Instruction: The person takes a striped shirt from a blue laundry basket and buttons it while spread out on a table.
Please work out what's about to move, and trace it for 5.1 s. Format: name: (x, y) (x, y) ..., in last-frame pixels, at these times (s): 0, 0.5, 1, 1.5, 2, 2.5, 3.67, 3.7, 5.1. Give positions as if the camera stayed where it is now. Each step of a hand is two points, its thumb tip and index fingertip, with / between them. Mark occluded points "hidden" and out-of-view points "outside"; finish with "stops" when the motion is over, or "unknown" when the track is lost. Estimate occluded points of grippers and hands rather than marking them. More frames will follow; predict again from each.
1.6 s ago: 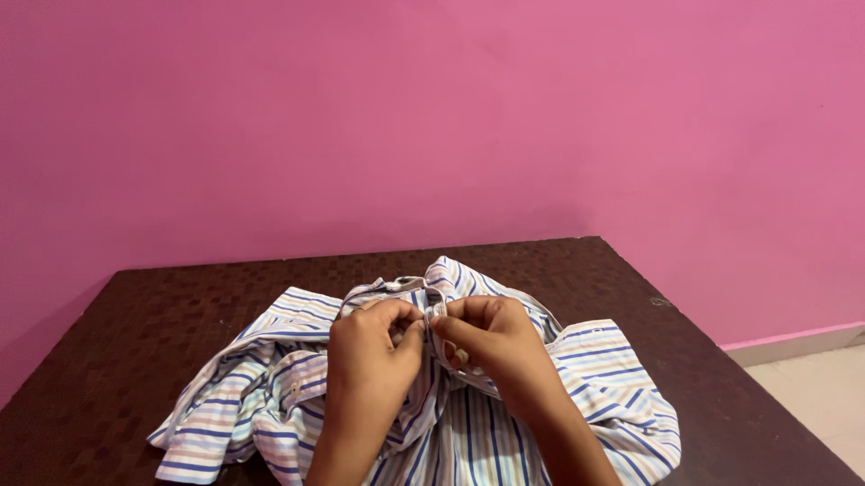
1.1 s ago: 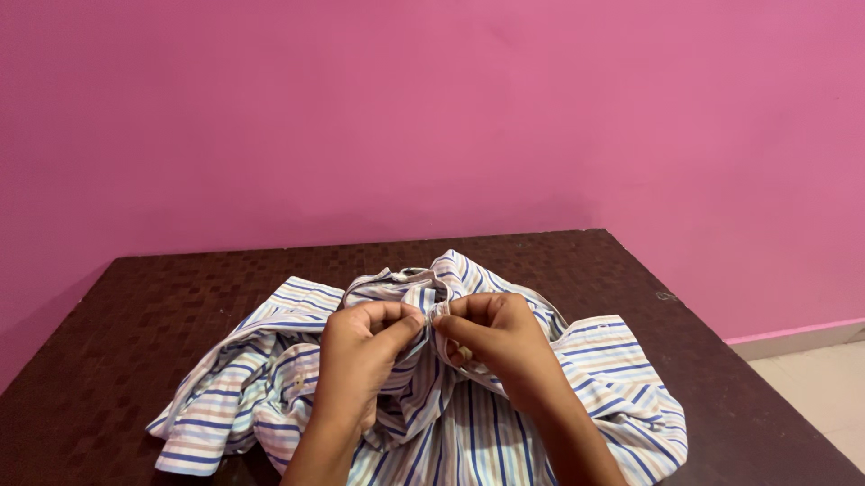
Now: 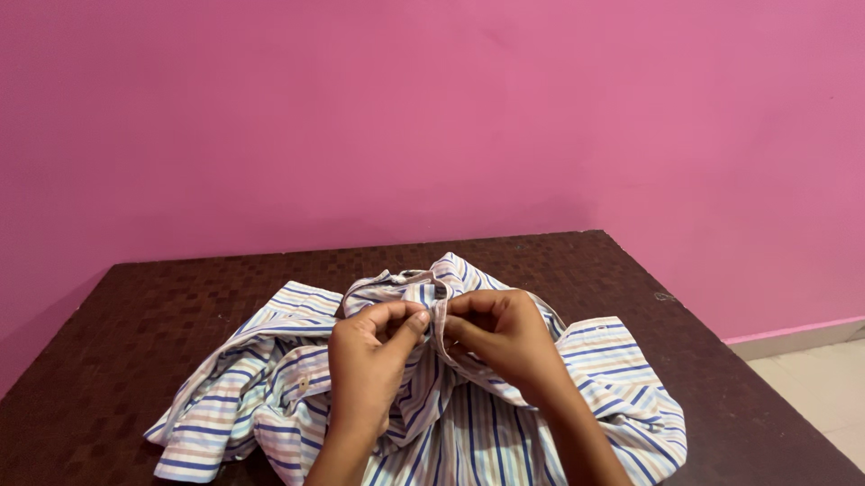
right hand: (445, 323)/(436, 321) (458, 296)/(444, 322) (446, 312)/(445, 325) (444, 315)/(440, 324) (448, 313)/(443, 327) (457, 313)/(453, 323) (441, 321)/(434, 328) (443, 319)/(435, 327) (429, 320)/(430, 311)

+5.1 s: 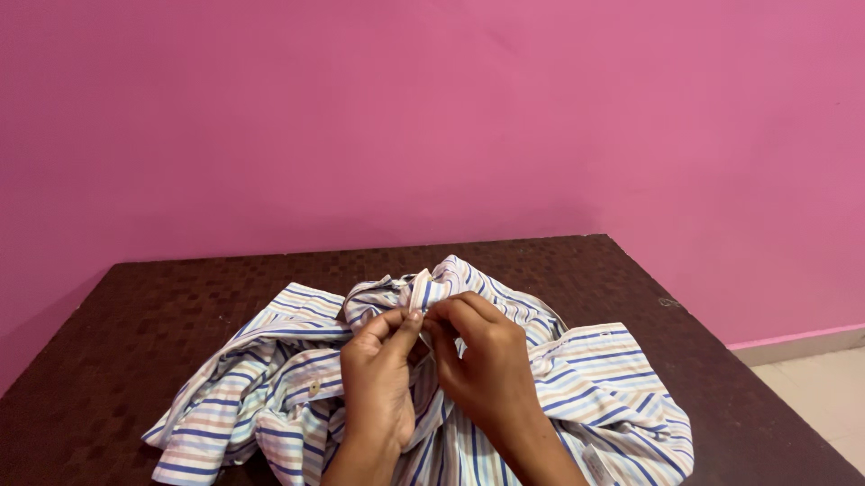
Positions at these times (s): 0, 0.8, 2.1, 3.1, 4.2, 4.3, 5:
left hand: (415, 315)/(423, 315) (414, 318)/(419, 309) (385, 247)/(358, 231) (390, 335)/(387, 332) (408, 322)/(403, 318) stops
right hand: (431, 324)/(432, 315) (429, 323)/(432, 312) (507, 437)/(516, 421) (413, 347)/(416, 360) (440, 326)/(439, 331) (431, 329)/(433, 337) (445, 321)/(426, 326)

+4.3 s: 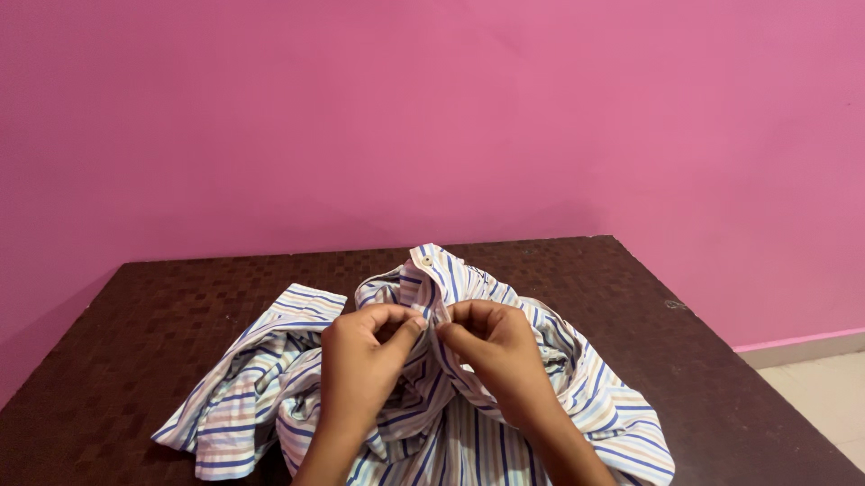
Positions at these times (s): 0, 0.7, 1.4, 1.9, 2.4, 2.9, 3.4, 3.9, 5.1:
striped button-up shirt: (430, 371) (428, 371) (429, 371) (438, 373) (439, 373) (451, 366) (459, 367) (464, 372) (455, 380)
left hand: (419, 317)/(416, 314) (421, 319)/(416, 314) (425, 314)/(426, 313) (428, 313)/(423, 310) (425, 316)/(420, 305) (425, 350)/(414, 328) (373, 349)/(376, 360) (439, 363)/(440, 332) (431, 345)/(425, 337)
right hand: (442, 327)/(444, 334) (456, 319)/(437, 324) (431, 329)/(436, 320) (441, 318)/(443, 316) (446, 311)/(437, 324) (499, 283)/(491, 292) (504, 278)/(492, 286) (499, 280)/(485, 287) (470, 345)/(485, 361)

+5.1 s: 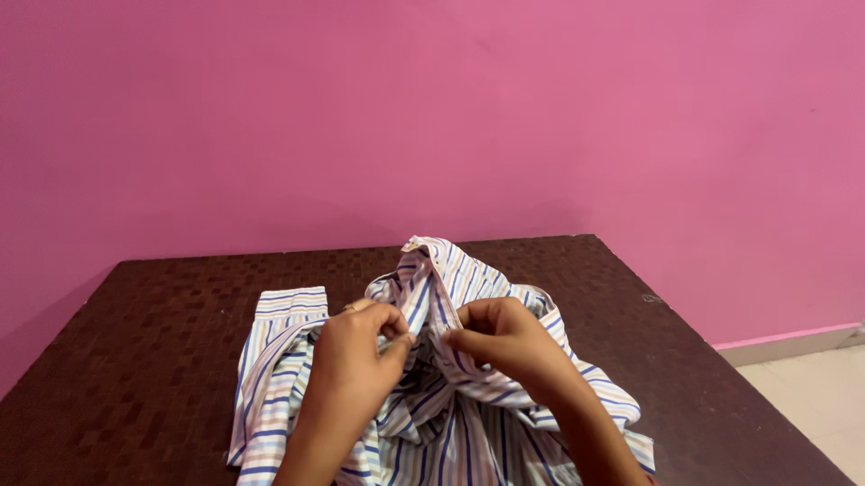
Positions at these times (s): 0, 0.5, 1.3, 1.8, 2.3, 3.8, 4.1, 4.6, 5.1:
striped button-up shirt: (432, 371) (429, 370) (430, 371) (431, 370) (429, 371) (431, 369) (433, 371) (422, 377) (415, 363)
left hand: (410, 338)/(404, 330) (410, 330)/(414, 336) (419, 330)/(422, 337) (419, 329)/(421, 324) (420, 320)/(416, 320) (419, 318)/(388, 278) (409, 322)/(377, 286) (342, 303)/(341, 293) (310, 232)/(307, 224)
right hand: (447, 338)/(461, 353) (438, 333)/(443, 324) (441, 340)/(440, 318) (435, 334)/(441, 313) (426, 332)/(442, 320) (437, 322)/(430, 329) (433, 322)/(428, 328) (484, 338)/(486, 331) (585, 306)/(578, 303)

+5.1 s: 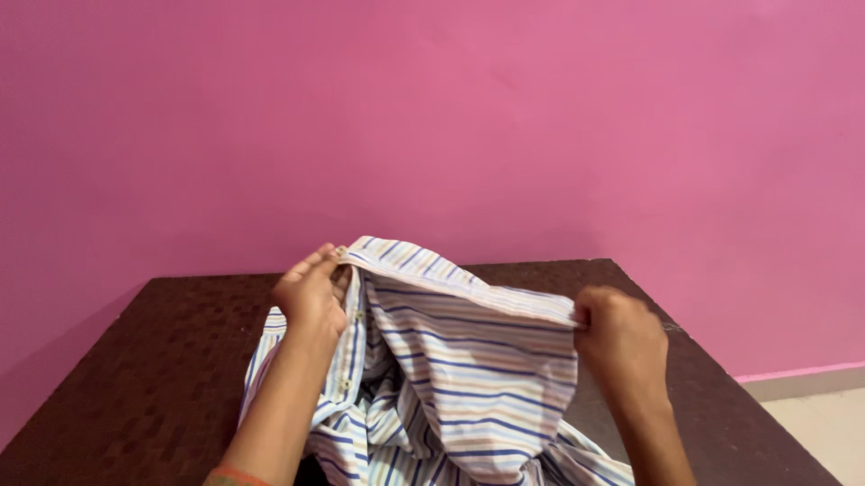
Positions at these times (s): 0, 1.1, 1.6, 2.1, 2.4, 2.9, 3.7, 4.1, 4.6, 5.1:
striped button-up shirt: (426, 375) (407, 370) (419, 369) (414, 374) (409, 371) (409, 371) (410, 375) stops
left hand: (331, 252)/(328, 246) (370, 333)/(360, 324) (388, 339)/(380, 341) (387, 342)/(396, 347) (388, 337)/(396, 347) (395, 339)/(404, 347) (415, 331)/(414, 328) (408, 330)/(411, 330) stops
right hand: (588, 321)/(581, 318) (415, 318)/(417, 313) (425, 319)/(430, 340) (418, 351)/(418, 369) (418, 342)/(420, 362) (414, 336)/(411, 353) (417, 338)/(423, 327) stops

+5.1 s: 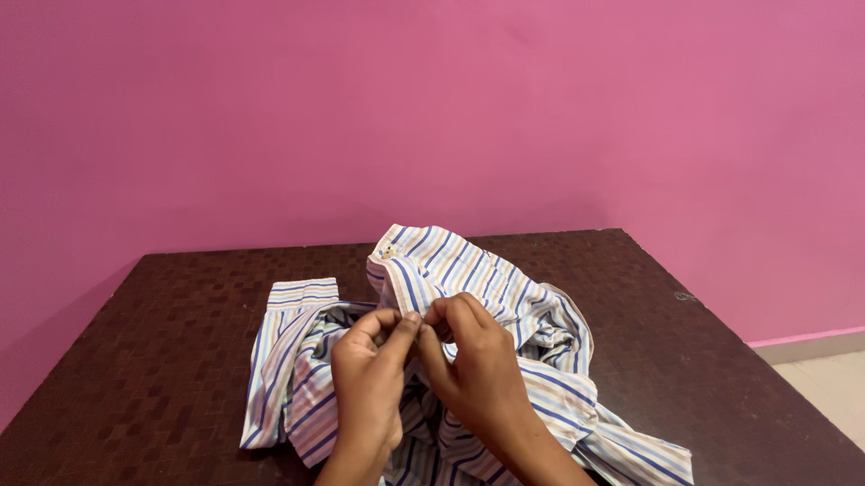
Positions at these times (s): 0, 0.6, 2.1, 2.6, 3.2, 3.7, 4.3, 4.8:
striped button-up shirt: (416, 369) (426, 367) stops
left hand: (415, 317)/(418, 318) (412, 319)/(408, 312) (415, 345)/(411, 347) (423, 341)/(422, 332) (422, 335)/(425, 331) (419, 331)/(424, 324) (419, 326)/(425, 314) (421, 323)/(415, 315)
right hand: (423, 328)/(432, 317) (436, 318)/(426, 324) (475, 354)/(506, 358) (445, 349)/(464, 356) (442, 341)/(444, 343) (434, 332)/(433, 326) (441, 332)/(441, 332) (429, 336)/(432, 329)

